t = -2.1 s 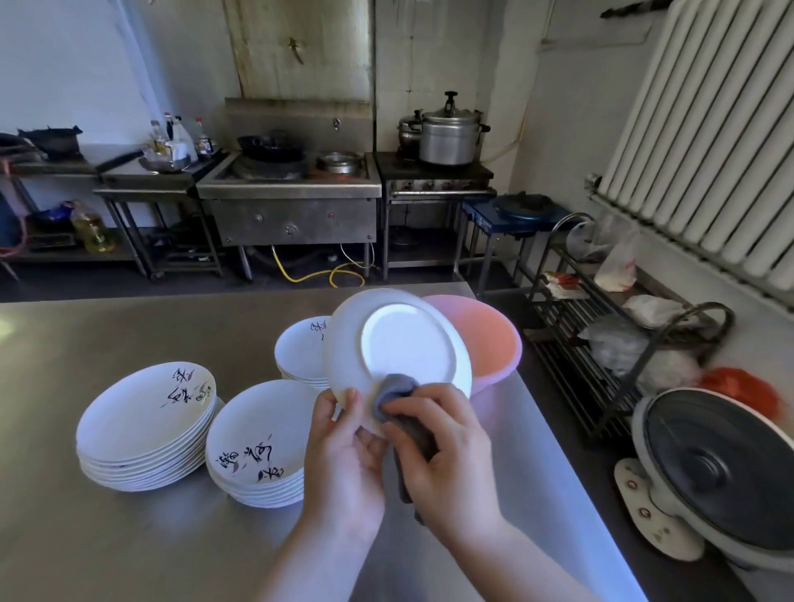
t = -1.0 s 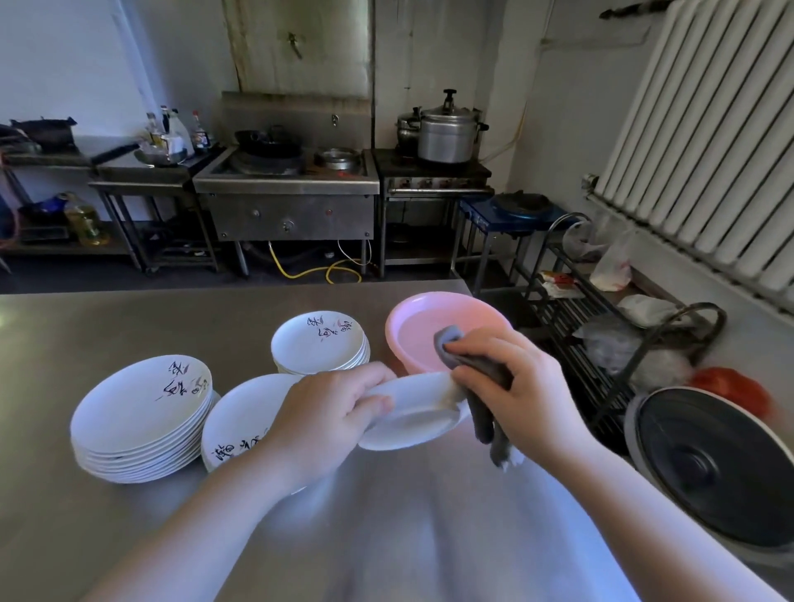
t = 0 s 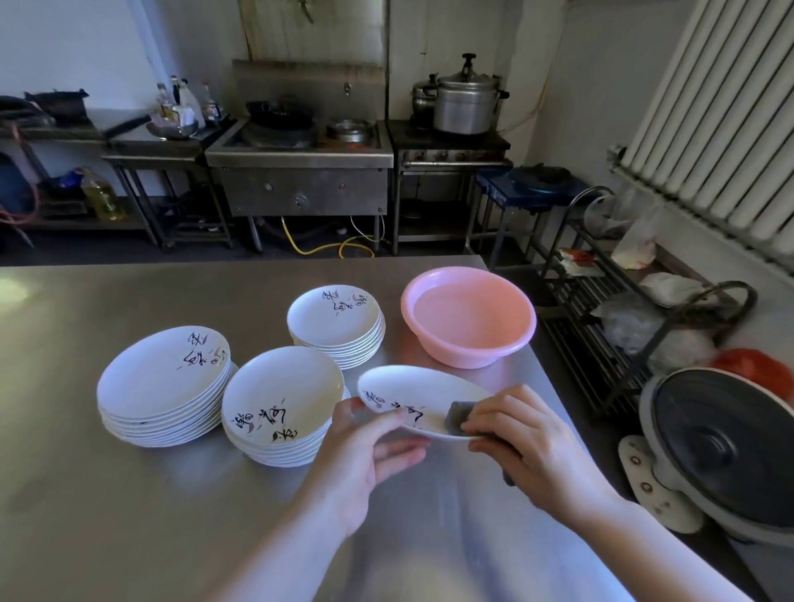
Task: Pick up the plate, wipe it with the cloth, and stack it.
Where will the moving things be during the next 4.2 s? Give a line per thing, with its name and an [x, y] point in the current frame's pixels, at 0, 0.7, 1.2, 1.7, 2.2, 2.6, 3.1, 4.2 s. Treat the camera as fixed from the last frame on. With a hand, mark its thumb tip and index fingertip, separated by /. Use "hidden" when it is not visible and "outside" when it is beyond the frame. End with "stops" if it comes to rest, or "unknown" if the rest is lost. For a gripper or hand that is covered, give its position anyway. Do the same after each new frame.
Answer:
small white plate with calligraphy: [428, 401] [419, 417] stops
small white plate with calligraphy: [334, 315] [334, 315] [334, 315] [334, 315] [332, 308] [347, 304] [406, 536] [403, 546]
gray cloth: [471, 425] [506, 468] [447, 395] [376, 333] [368, 335] [433, 362] [500, 495] [428, 528]
left hand: [409, 419]/[392, 403] [414, 460]/[399, 423] [347, 339]/[355, 330] [298, 317]/[288, 314] [293, 313]/[287, 314] [303, 320]/[298, 298] [352, 543]/[350, 506] outside/[349, 493]
right hand: [472, 435]/[468, 425] [489, 459]/[485, 440] [443, 391]/[433, 368] [375, 342]/[364, 319] [368, 337]/[357, 320] [431, 357]/[425, 342] [492, 492]/[495, 469] [450, 552]/[427, 544]

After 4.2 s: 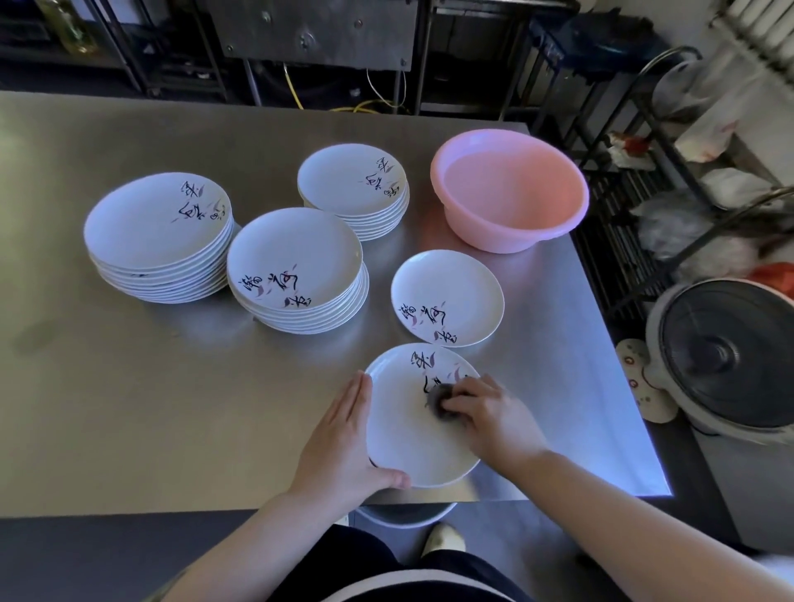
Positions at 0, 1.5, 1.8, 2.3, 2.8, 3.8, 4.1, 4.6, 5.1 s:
small white plate with calligraphy: [419, 415] [412, 407] [415, 405] [422, 407] [426, 372] [435, 305] [432, 293] [425, 289] [445, 307]
gray cloth: [443, 401] [445, 394] [445, 416] [427, 446] [477, 389] [530, 346] [511, 290] [479, 286] [424, 258]
left hand: [414, 475]/[366, 364] [407, 475]/[408, 385] [407, 470]/[402, 386] [395, 465]/[396, 395] [402, 378]/[404, 373] [379, 300]/[370, 286] [367, 299]/[371, 283] [375, 294]/[364, 273] [400, 301]/[411, 283]
right hand: [462, 423]/[441, 415] [454, 409]/[447, 404] [456, 428]/[449, 426] [429, 477]/[428, 457] [456, 380]/[454, 375] [535, 266]/[511, 271] [502, 285]/[490, 269] [481, 295]/[463, 289] [422, 262]/[407, 242]

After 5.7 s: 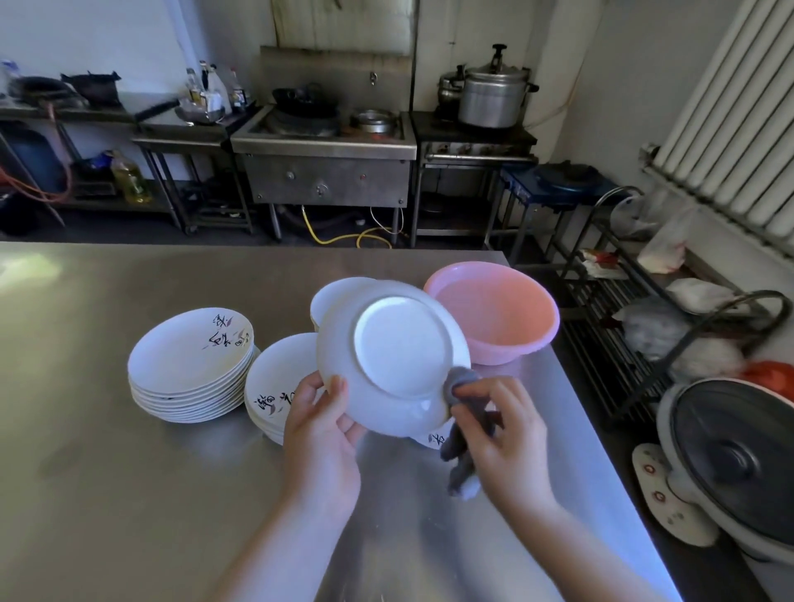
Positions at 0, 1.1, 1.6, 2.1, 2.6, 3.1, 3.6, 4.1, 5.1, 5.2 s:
small white plate with calligraphy: [395, 359] [422, 424] [416, 437] [434, 402] [433, 414] [439, 405] [443, 399] stops
small white plate with calligraphy: [344, 303] [344, 303] [344, 303] [344, 303] [344, 303] [344, 303] [344, 303] [344, 303] [351, 292] [353, 285]
gray cloth: [464, 422] [438, 375] [490, 440] [502, 436] [523, 461] [538, 474] [512, 447] [452, 361] [430, 349] [454, 360]
left hand: [347, 377]/[346, 371] [404, 396]/[414, 387] [409, 412]/[416, 407] [405, 414]/[384, 407] [413, 444]/[393, 404] [428, 433]/[412, 403] [423, 431]/[421, 415] [349, 318]/[354, 307] [310, 301]/[305, 288] [312, 299]/[302, 284]
right hand: [459, 407]/[456, 398] [432, 370]/[423, 364] [459, 419]/[455, 410] [502, 414]/[493, 414] [505, 443]/[499, 426] [521, 455]/[519, 437] [499, 433]/[497, 417] [445, 358]/[437, 337] [425, 342]/[418, 326] [452, 352]/[446, 332]

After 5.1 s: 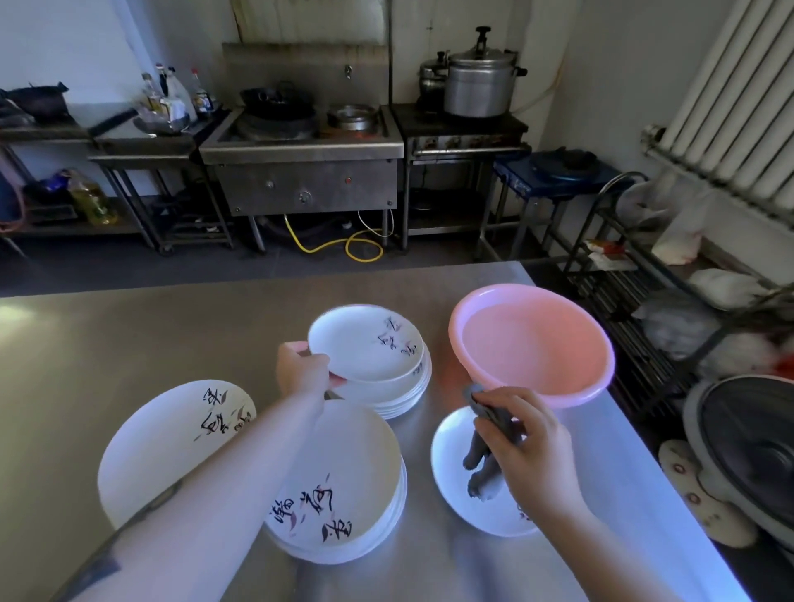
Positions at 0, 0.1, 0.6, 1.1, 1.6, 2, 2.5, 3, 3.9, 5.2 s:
small white plate with calligraphy: [366, 343] [371, 338] outside outside outside outside outside outside outside outside
gray cloth: [490, 434] [528, 453] [614, 596] outside outside outside [475, 571] [476, 583] outside outside
left hand: [321, 363]/[312, 346] [325, 367]/[310, 347] outside/[400, 601] outside outside outside outside/[460, 601] outside/[456, 592] outside outside
right hand: [480, 422]/[472, 406] [518, 435]/[514, 418] [606, 583]/[610, 555] outside outside outside outside/[481, 596] outside outside outside

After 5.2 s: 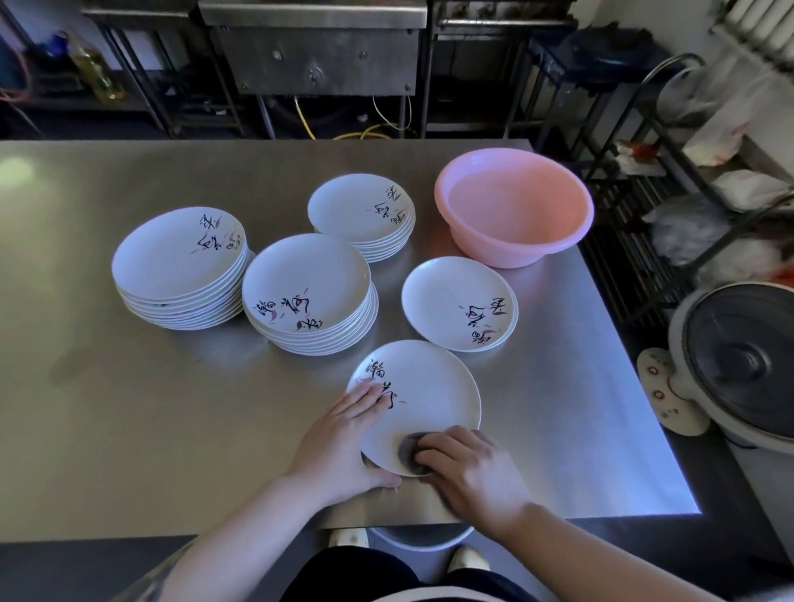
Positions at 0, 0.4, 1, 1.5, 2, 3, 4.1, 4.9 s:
small white plate with calligraphy: [413, 407] [412, 383] [419, 386] [435, 359] [429, 346] [415, 302] [436, 276] [449, 332]
gray cloth: [416, 452] [466, 396] [506, 384] [435, 314] [502, 315] [517, 277] [538, 252] [522, 342]
left hand: [407, 479]/[394, 385] [383, 397]/[390, 378] [373, 394]/[375, 372] [383, 366]/[393, 342] [383, 348]/[386, 327] [343, 318]/[363, 292] [383, 294]/[385, 281] [432, 320]/[442, 315]
right hand: [424, 473]/[420, 465] [446, 391]/[450, 389] [492, 331]/[476, 327] [442, 335]/[423, 315] [488, 305]/[479, 285] [501, 245]/[497, 224] [524, 206]/[530, 187] [483, 331]/[482, 323]

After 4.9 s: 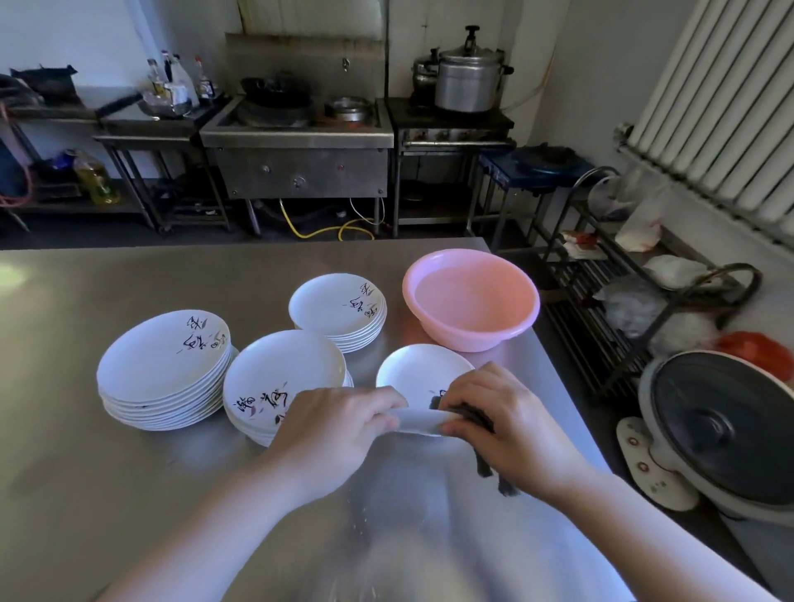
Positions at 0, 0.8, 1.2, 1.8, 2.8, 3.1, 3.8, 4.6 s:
small white plate with calligraphy: [416, 421] [437, 397] [422, 398] [427, 385] stops
small white plate with calligraphy: [336, 303] [336, 303] [336, 303] [336, 303] [338, 306] [338, 303] [377, 417] [420, 466]
gray cloth: [475, 428] [503, 436] [468, 427] [438, 415] [394, 372] [392, 374] [494, 438] [441, 445]
left hand: [396, 413]/[405, 407] [402, 428]/[396, 401] [390, 417]/[381, 395] [392, 402]/[393, 385] [305, 329]/[293, 327] [296, 313]/[286, 304] [337, 439]/[319, 401] [388, 500]/[365, 452]
right hand: [442, 420]/[441, 413] [481, 434]/[482, 415] [449, 423]/[452, 404] [421, 415]/[420, 397] [380, 379]/[379, 353] [377, 379]/[372, 349] [482, 425]/[482, 408] [440, 462]/[432, 444]

